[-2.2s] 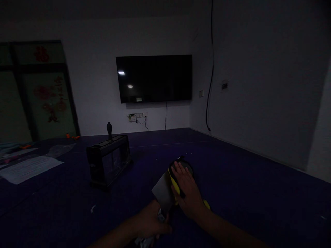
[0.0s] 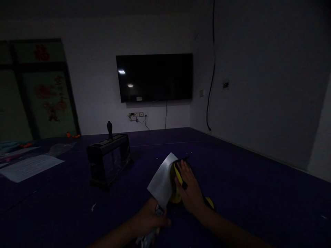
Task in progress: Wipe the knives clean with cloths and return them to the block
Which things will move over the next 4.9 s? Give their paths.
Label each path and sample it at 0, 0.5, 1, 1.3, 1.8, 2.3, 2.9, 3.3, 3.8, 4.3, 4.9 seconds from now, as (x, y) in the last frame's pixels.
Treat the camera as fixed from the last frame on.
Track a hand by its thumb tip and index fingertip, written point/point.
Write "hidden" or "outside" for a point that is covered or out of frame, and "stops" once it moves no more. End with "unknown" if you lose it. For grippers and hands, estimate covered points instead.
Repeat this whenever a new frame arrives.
steel cleaver with grey handle: (161, 192) (164, 194) (166, 197) (161, 191) (156, 184) (157, 178) (160, 181) (161, 181) (158, 183) (153, 180) (154, 180)
yellow and grey cloth: (184, 183) (186, 180) (189, 179) (184, 183) (183, 184) (181, 184) (178, 193) (178, 192) (178, 194) (176, 195) (171, 196)
left hand: (171, 225)/(165, 213) (173, 234)/(170, 217) (172, 237)/(172, 221) (169, 223)/(167, 214) (159, 195)/(163, 198) (158, 192)/(154, 191) (161, 193)/(158, 192) (163, 195)/(164, 199) (161, 193)/(156, 206) (159, 190)/(151, 204) (159, 195)/(154, 203)
right hand: (175, 179)/(177, 164) (178, 179)/(179, 162) (179, 178)/(179, 162) (176, 179)/(178, 163) (182, 174)/(177, 179) (180, 175)/(176, 179) (171, 181)/(171, 177) (172, 180)/(171, 177) (172, 180)/(172, 177) (177, 196)/(168, 177) (177, 208)/(158, 188)

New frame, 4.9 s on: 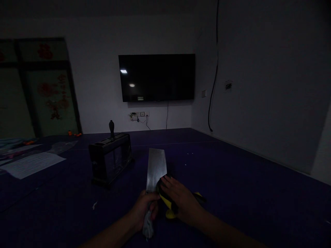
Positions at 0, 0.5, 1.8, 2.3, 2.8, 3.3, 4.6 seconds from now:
yellow and grey cloth: (172, 196) (172, 195) (172, 193) (173, 195) (173, 195) (173, 194) (174, 187)
right hand: (177, 209)/(159, 188) (176, 212)/(158, 191) (180, 205)/(163, 185) (178, 210)/(162, 192) (178, 207)/(163, 188) (179, 206)/(164, 189) (176, 195)/(168, 177)

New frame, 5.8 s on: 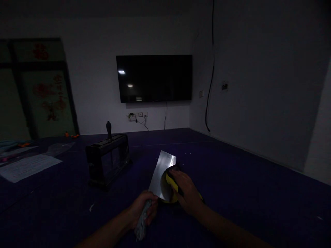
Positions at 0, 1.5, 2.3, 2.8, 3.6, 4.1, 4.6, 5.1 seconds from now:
yellow and grey cloth: (176, 184) (180, 178) (181, 176) (179, 179) (182, 174) (179, 176) (173, 187) (172, 191)
left hand: (156, 197)/(153, 206) (158, 203)/(157, 206) (158, 203)/(155, 207) (157, 201)/(153, 208) (158, 206)/(156, 208) (158, 202)/(155, 206) (156, 200)/(152, 208) (155, 198)/(151, 207)
right hand: (174, 188)/(169, 173) (176, 179)/(175, 165) (175, 177)/(176, 164) (174, 183)/(171, 171) (176, 175)/(179, 161) (172, 181)/(171, 168) (171, 202)/(162, 185) (172, 213)/(158, 196)

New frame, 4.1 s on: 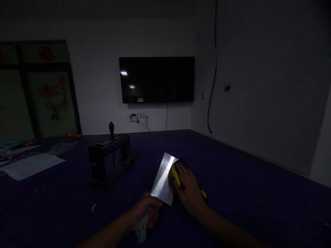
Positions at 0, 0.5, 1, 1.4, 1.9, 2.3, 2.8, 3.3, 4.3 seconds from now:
steel cleaver with grey handle: (162, 188) (158, 185) (157, 183) (157, 183) (157, 186) (157, 186) (157, 184) (157, 184) (162, 190)
yellow and grey cloth: (181, 178) (175, 188) (174, 193) (174, 192) (173, 187) (173, 187) (174, 191) (174, 192) (177, 182)
right hand: (174, 183)/(173, 170) (173, 203)/(163, 187) (174, 214)/(160, 197) (174, 214)/(160, 196) (173, 201)/(163, 182) (173, 205)/(163, 188) (175, 213)/(162, 195) (175, 213)/(161, 195) (172, 190)/(169, 174)

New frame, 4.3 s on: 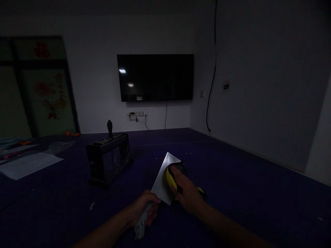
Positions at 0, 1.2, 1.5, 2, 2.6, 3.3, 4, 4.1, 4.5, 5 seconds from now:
steel cleaver with grey handle: (161, 187) (165, 191) (164, 190) (163, 188) (159, 185) (160, 183) (161, 184) (161, 183) (159, 190) (165, 194)
yellow and grey cloth: (176, 180) (182, 176) (179, 179) (179, 178) (175, 184) (177, 186) (177, 187) (176, 188) (179, 184) (184, 179)
left hand: (158, 201)/(155, 207) (160, 205)/(156, 210) (160, 203)/(158, 208) (159, 202)/(156, 208) (158, 200)/(152, 211) (155, 183)/(158, 206) (153, 181)/(156, 208) (153, 181)/(155, 209) (154, 182)/(159, 207) (156, 183)/(159, 212)
right hand: (171, 188)/(168, 171) (178, 175)/(178, 163) (174, 182)/(171, 170) (174, 183)/(171, 172) (172, 200)/(165, 183) (170, 204)/(160, 185) (170, 211)/(157, 190) (171, 214)/(156, 191) (171, 201)/(160, 184) (172, 181)/(171, 166)

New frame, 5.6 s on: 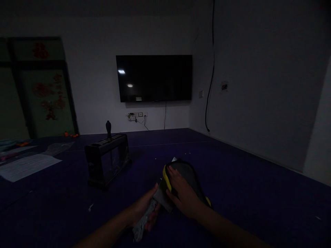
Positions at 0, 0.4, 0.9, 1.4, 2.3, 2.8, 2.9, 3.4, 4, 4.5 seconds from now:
yellow and grey cloth: (183, 182) (179, 184) (184, 181) (187, 179) (188, 178) (188, 178) (188, 178) stops
right hand: (167, 193)/(164, 173) (166, 202)/(159, 183) (169, 185)/(169, 168) (174, 178)/(174, 163) (175, 177)/(176, 163) (174, 176)/(176, 164) (174, 177)/(176, 164) (174, 177)/(175, 164) (174, 180)/(174, 165) (171, 183)/(170, 168)

